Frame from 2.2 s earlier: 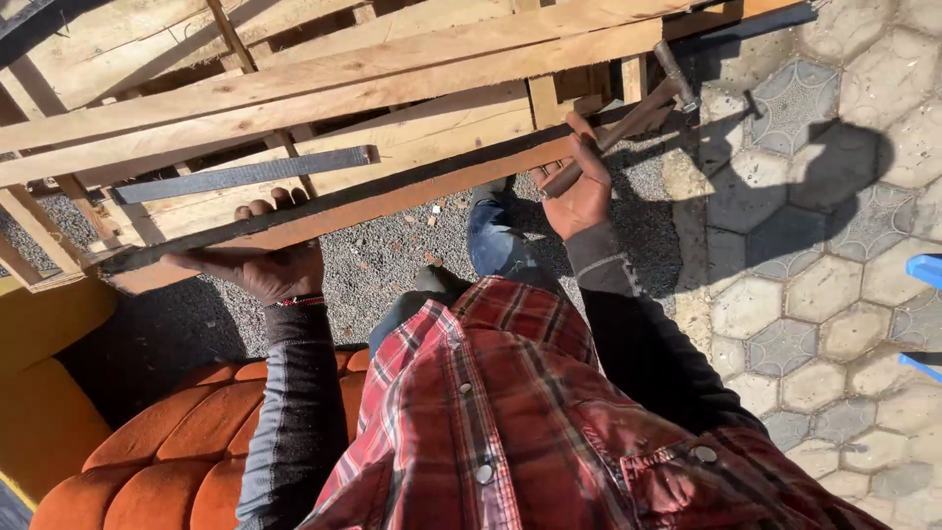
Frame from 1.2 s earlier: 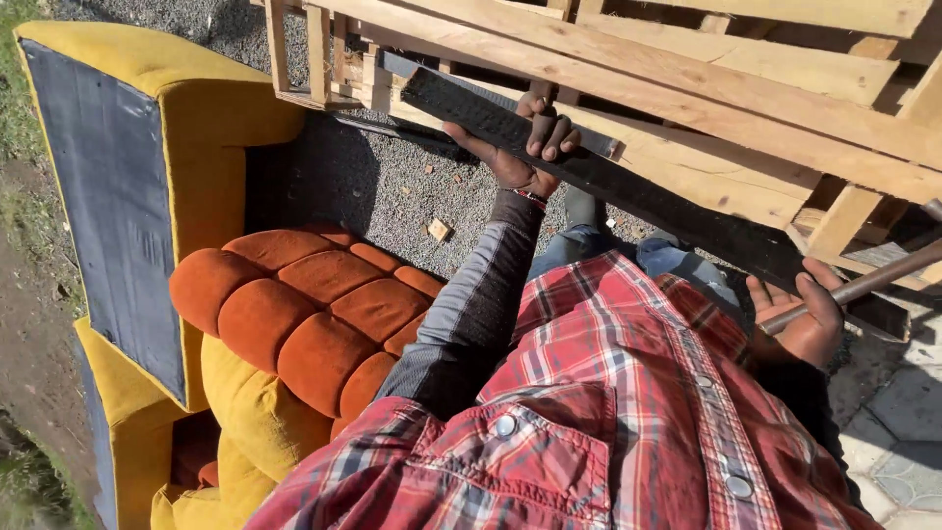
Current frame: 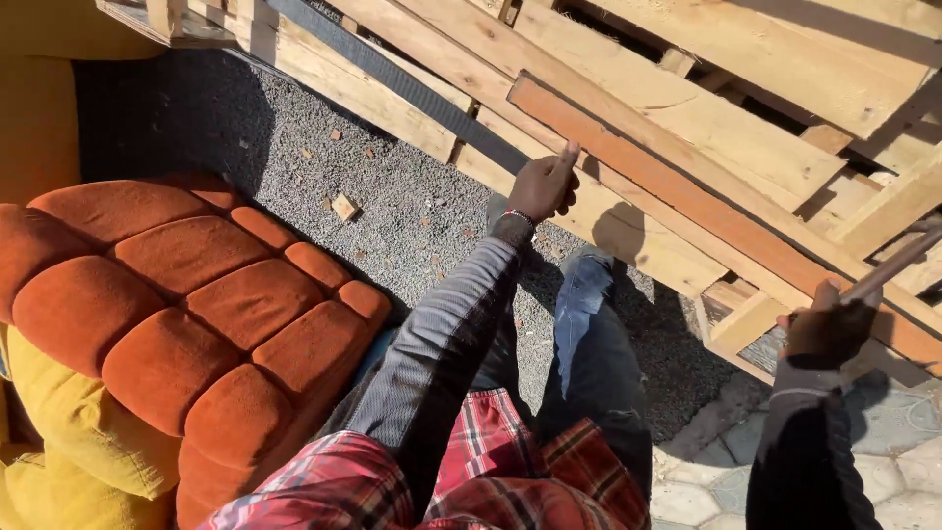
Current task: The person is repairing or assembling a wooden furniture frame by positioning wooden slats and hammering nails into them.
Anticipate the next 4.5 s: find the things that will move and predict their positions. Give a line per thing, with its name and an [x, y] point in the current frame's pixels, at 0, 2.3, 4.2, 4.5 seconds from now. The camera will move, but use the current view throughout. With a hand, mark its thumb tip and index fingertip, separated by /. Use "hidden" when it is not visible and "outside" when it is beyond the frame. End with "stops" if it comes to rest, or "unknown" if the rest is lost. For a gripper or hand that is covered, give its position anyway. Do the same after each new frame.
metal hammer: [886, 269] [522, 359] [668, 498] [574, 359]
orange-brown wooden slat with black side: [721, 224] [411, 301] stops
black textured wooden slat: [405, 84] [411, 210] [365, 200] [375, 193]
left hand: [569, 145]/[565, 188] [416, 206]/[435, 221] [373, 173]/[408, 184] [379, 170]/[413, 180]
right hand: [828, 286]/[865, 290] [527, 418]/[530, 437] outside/[590, 499] [534, 431]/[555, 439]

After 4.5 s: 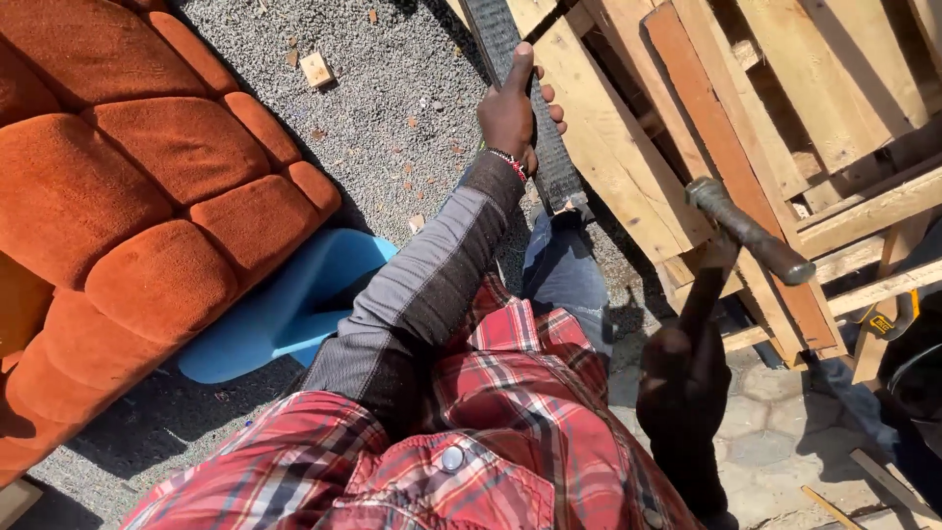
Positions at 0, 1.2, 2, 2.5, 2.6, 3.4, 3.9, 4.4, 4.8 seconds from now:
metal hammer: [711, 280] [613, 257] [773, 418] [640, 275] [603, 256] [761, 329] [716, 167] outside [668, 155]
black textured wooden slat: [511, 77] [501, 78] [501, 48] [497, 43] [511, 55] [527, 70] [512, 81] outside [568, 164]
left hand: [516, 54]/[534, 79] [515, 48]/[520, 66] [511, 18]/[529, 41] [503, 24]/[509, 47] [525, 34]/[533, 58] [532, 39]/[552, 65] [548, 84]/[560, 105] [520, 179]/[499, 200] [436, 182]/[422, 168]
right hand: [669, 333]/[649, 347] [614, 309]/[620, 317] [661, 361]/[669, 348] [622, 348]/[620, 343] [604, 317]/[611, 330] [673, 345]/[652, 345] [649, 217]/[646, 219] outside [656, 149]/[618, 127]

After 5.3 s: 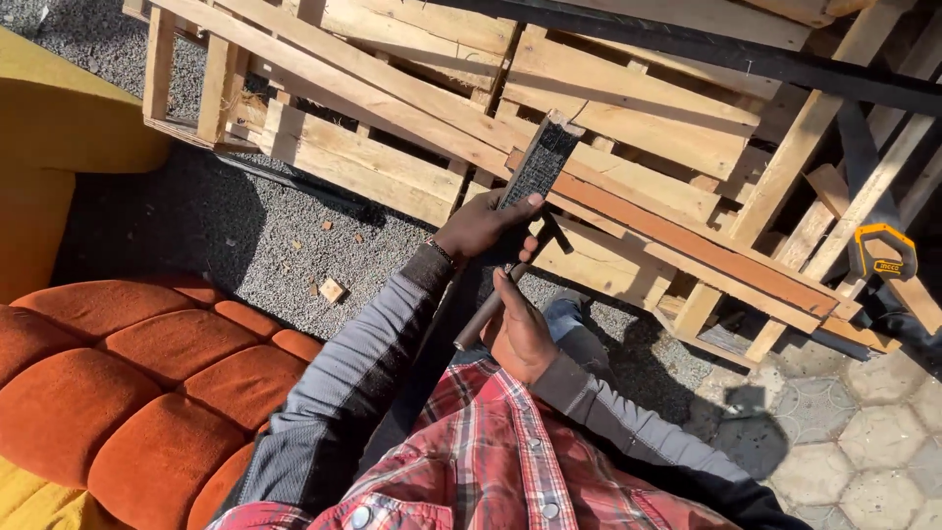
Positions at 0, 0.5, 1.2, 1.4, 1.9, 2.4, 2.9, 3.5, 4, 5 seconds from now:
metal hammer: [508, 283] [766, 188] [624, 236] [751, 211] [658, 273] [630, 267] [642, 274] [673, 284] [720, 276] [706, 278]
black textured wooden slat: [471, 280] [470, 275] [497, 287] [473, 287] [448, 300] [471, 273] [477, 274] [472, 283] [474, 288] [471, 266]
left hand: [542, 198]/[532, 218] [521, 249]/[493, 280] [551, 268]/[522, 295] [530, 263]/[503, 295] [529, 256]/[498, 275] [538, 241]/[510, 265] [540, 245]/[514, 269] [528, 256]/[506, 278] [524, 263]/[505, 283] [525, 252]/[500, 277]
right hand: [507, 275]/[495, 281] [752, 220]/[713, 235] [677, 251]/[645, 287] [736, 242]/[694, 273] [649, 307]/[671, 333] [647, 314]/[641, 337] [697, 335]/[674, 352] [658, 316]/[637, 345] [682, 334]/[657, 352] [685, 341]/[669, 349]

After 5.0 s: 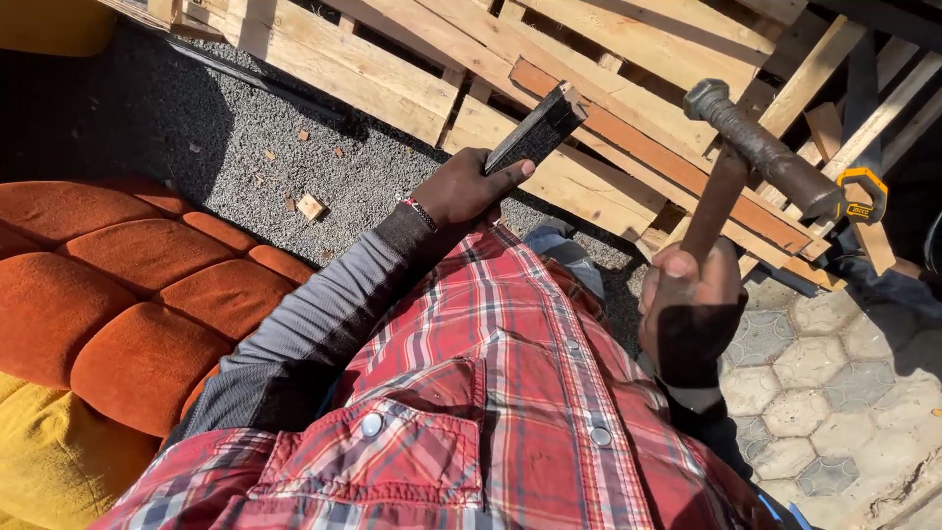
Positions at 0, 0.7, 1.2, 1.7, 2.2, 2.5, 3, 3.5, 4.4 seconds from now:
metal hammer: [717, 206] [615, 177] [616, 171] [624, 169] [658, 168] [682, 216] [614, 185] [638, 199] [692, 152]
black textured wooden slat: [471, 184] [472, 185] [469, 184] [469, 188] [483, 200] [474, 195] [470, 197] [471, 212] [520, 186]
left hand: [530, 171]/[499, 197] [529, 163]/[504, 190] [535, 158]/[510, 189] [542, 160]/[516, 196] [545, 186]/[519, 216] [543, 175]/[518, 208] [542, 183]/[517, 216] [532, 197]/[506, 224] [556, 179]/[546, 190]
right hand: [688, 267]/[667, 275] [612, 236]/[626, 260] [622, 221]/[630, 206] [633, 201]/[634, 233] [650, 228]/[631, 247] [675, 247]/[654, 260] [622, 222]/[626, 254] [629, 236]/[627, 266] [640, 182]/[618, 192]

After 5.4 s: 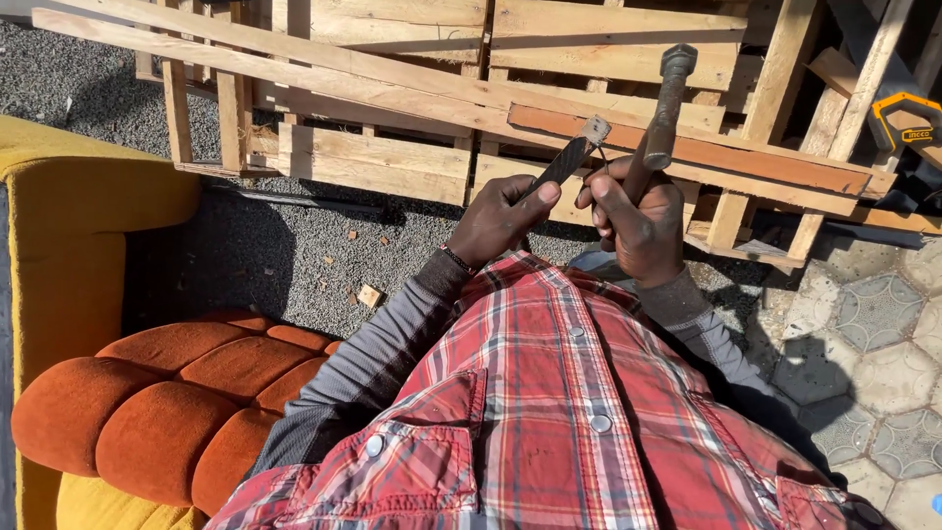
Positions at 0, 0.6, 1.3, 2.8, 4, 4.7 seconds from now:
metal hammer: [643, 159] [642, 169] [643, 177] [670, 145] [635, 162] [608, 188]
black textured wooden slat: [530, 191] [524, 198] [535, 204] [551, 172] [548, 175] [546, 183]
left hand: [557, 184]/[542, 218] [554, 185]/[541, 224] [562, 175]/[548, 223] [587, 166]/[564, 180] [563, 149]/[563, 201] [557, 162]/[549, 211]
right hand: [601, 173]/[590, 180] [605, 178]/[591, 194] [611, 179]/[601, 192] [631, 144]/[640, 188] [617, 144]/[610, 174] [603, 167]/[627, 199]

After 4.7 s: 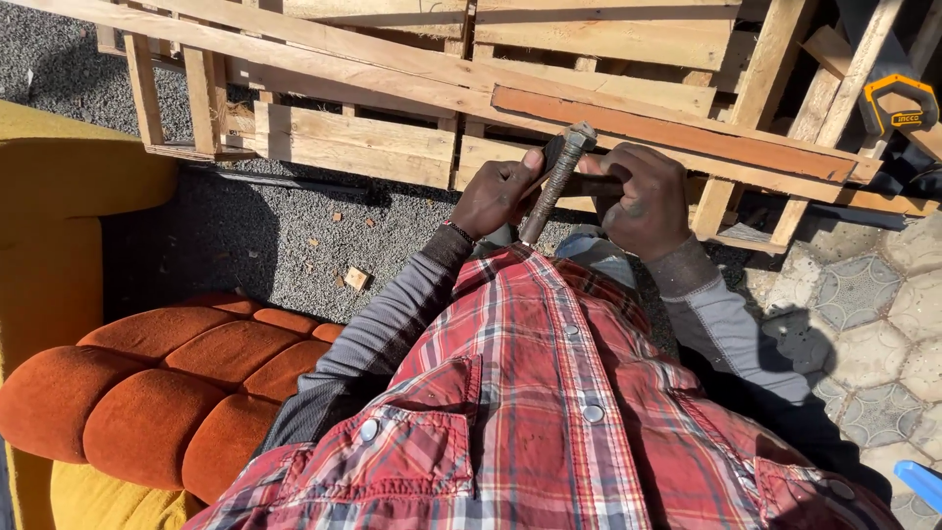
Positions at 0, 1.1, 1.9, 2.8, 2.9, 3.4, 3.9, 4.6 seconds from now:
metal hammer: [589, 184] [589, 200] [652, 163] [648, 182] [659, 175] [661, 172] [611, 173] [675, 137]
black textured wooden slat: [527, 177] [522, 182] [533, 179] [536, 179] [538, 185] [511, 193] [542, 177] [548, 151]
left hand: [538, 156]/[530, 205] [539, 156]/[527, 213] [556, 148]/[543, 202] [558, 159]/[541, 206] [563, 156]/[542, 207] [573, 154]/[546, 203] [580, 144]/[559, 210] [569, 127]/[555, 191]
right hand: [584, 163]/[608, 196] [583, 161]/[602, 193] [609, 157]/[618, 197] [615, 169]/[620, 201] [627, 174]/[626, 209] [624, 170]/[625, 203] [624, 163]/[631, 159] [623, 137]/[602, 163]

